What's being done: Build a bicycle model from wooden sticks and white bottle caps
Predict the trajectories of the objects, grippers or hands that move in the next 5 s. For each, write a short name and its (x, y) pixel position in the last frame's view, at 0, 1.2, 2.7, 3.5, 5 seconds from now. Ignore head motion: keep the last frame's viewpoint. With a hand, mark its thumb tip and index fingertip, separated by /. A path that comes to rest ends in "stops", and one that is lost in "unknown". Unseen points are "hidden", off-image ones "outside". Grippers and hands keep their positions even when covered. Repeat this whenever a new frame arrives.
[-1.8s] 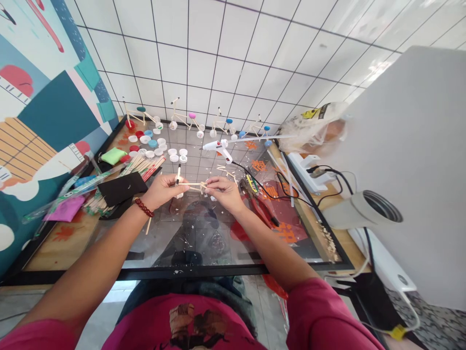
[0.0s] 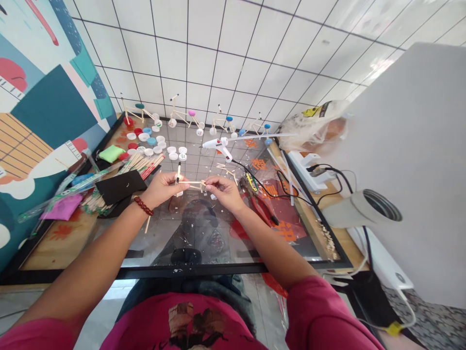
left hand: (191, 186)/(188, 186) (191, 186)/(189, 185) (181, 201)/(185, 169) (181, 198)/(183, 177) (133, 206)/(136, 207)
right hand: (205, 187)/(205, 186) (204, 187)/(203, 182) (213, 206)/(214, 168) (211, 205)/(215, 167) (275, 157)/(264, 166)

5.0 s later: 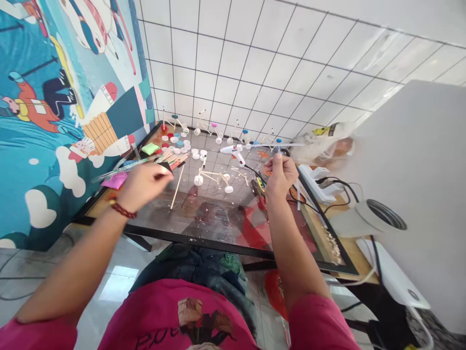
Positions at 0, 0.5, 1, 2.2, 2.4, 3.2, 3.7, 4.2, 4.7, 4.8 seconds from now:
small zip bag of blue clay: (130, 164) (130, 164) (130, 164) (130, 164) (134, 168) (135, 165) (138, 162) (142, 163) (184, 240) (192, 243)
long clear plastic wrapper with green print: (116, 172) (116, 172) (125, 168) (131, 160) (130, 162) (128, 163) (133, 161) (141, 156) (128, 163) (128, 163)
left hand: (173, 177)/(173, 180) (123, 165)/(120, 165) (122, 165)/(123, 161) (130, 164)/(123, 164) (132, 177)/(120, 174) (125, 181)/(117, 183) (129, 169)/(125, 167) (143, 167)/(140, 166) (166, 226)/(169, 222) (177, 231)/(180, 230)
right hand: (280, 153)/(271, 163) (258, 168)/(253, 177) (254, 170)/(250, 178) (254, 169)/(250, 178) (255, 169)/(251, 178) (256, 169)/(252, 178) (255, 169)/(251, 178) (255, 169)/(251, 178) (202, 253)/(212, 199) (198, 259)/(206, 210)

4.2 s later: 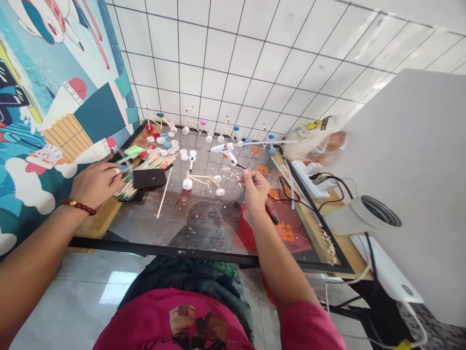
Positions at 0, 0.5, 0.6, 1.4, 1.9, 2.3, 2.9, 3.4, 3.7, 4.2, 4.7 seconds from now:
small zip bag of blue clay: (122, 169) (167, 260) (176, 262) (186, 247) (179, 250) (186, 244) (190, 254) (188, 248) (189, 253) (185, 252) (179, 248)
long clear plastic wrapper with green print: (119, 161) (103, 172) stops
left hand: (123, 173)/(121, 172) (145, 246)/(148, 239) (158, 250)/(162, 248) (178, 257)/(176, 265) (183, 266)/(178, 282) (183, 261)/(179, 278) (189, 257)/(197, 238) (191, 259)/(192, 236) (192, 259)/(195, 245) (178, 247)/(187, 254) (191, 252)/(190, 245)
right hand: (245, 170)/(242, 180) (182, 280)/(195, 212) (179, 287)/(189, 224) (192, 254)/(191, 242) (174, 282)/(181, 276) (195, 266)/(196, 280) (203, 257)/(207, 268) (199, 253)/(194, 245) (194, 262)/(190, 245) (193, 262)/(187, 245) (193, 261)/(185, 243)

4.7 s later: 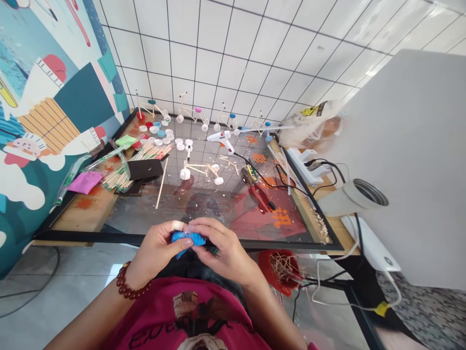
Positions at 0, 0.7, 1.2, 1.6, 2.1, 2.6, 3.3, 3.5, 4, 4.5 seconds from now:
small zip bag of blue clay: (181, 237) (183, 235) (179, 227) (182, 211) (180, 203) stops
piece of blue clay: (197, 239) (203, 233) (215, 212) (222, 210) (206, 219) (196, 226) (245, 199) (241, 201) (241, 206) (241, 206)
piece of blue clay: hidden hidden hidden hidden hidden hidden (187, 215) (188, 217) (196, 216) (215, 210)
left hand: (193, 240)/(192, 233) (193, 232)/(195, 237) (182, 220)/(186, 219) (183, 212)/(182, 202) (204, 224)/(203, 211) (192, 226)/(198, 229) (186, 215)/(189, 208) (188, 216)/(191, 212) (195, 220)/(195, 205) (180, 202)/(179, 194)
right hand: (196, 248)/(187, 231) (194, 241)/(194, 231) (221, 214)/(218, 205) (224, 212)/(223, 205) (209, 224)/(210, 218) (200, 232)/(191, 222) (246, 204)/(244, 196) (241, 206)/(241, 203) (218, 221)/(215, 208) (214, 212)/(215, 203)

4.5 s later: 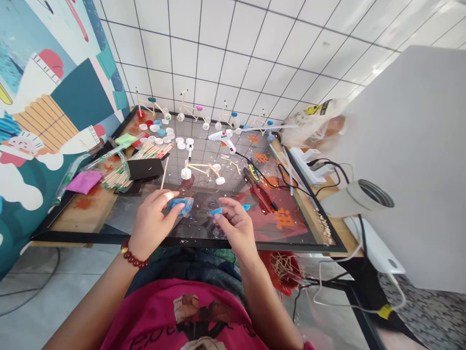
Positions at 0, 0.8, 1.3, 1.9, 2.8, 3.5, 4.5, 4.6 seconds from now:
small zip bag of blue clay: (181, 205) (189, 210) (191, 210) (197, 219) (196, 220) (197, 221) (190, 224) (191, 222)
piece of blue clay: (216, 211) (199, 217) (194, 218) hidden hidden hidden hidden hidden
left hand: (181, 203)/(180, 195) (180, 213)/(183, 219) (188, 217)/(190, 222) (196, 230)/(199, 233) (197, 226)/(196, 221) (194, 217)/(196, 212) (202, 230)/(199, 223) (204, 237)/(199, 228)
right hand: (215, 213)/(216, 204) (199, 219)/(200, 215) (200, 217)/(191, 214) (203, 220)/(199, 211) (207, 211)/(207, 217) (206, 211)/(210, 219) (201, 215)/(204, 223) (204, 214)/(207, 224)

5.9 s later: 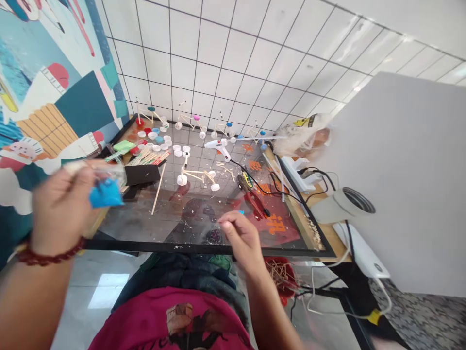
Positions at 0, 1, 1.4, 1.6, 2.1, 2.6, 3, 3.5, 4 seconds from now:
small zip bag of blue clay: (106, 189) (94, 167) stops
piece of blue clay: (241, 212) (241, 212) (238, 213) (241, 211) (205, 225) (209, 236) (235, 210) (231, 217) hidden
left hand: (96, 173)/(102, 167) (94, 188)/(96, 188) (189, 200)/(201, 197) (219, 220)/(228, 214) (208, 223)/(205, 215) (204, 232)/(204, 230) (192, 221)/(190, 216) (201, 222)/(198, 218) (198, 224)/(191, 210)
right hand: (226, 222)/(221, 225) (251, 214)/(249, 218) (245, 215)/(240, 208) (241, 215)/(238, 212) (209, 237)/(213, 216) (205, 239)/(200, 229) (234, 210)/(230, 198) (219, 217)/(218, 210) (215, 227)/(208, 210)

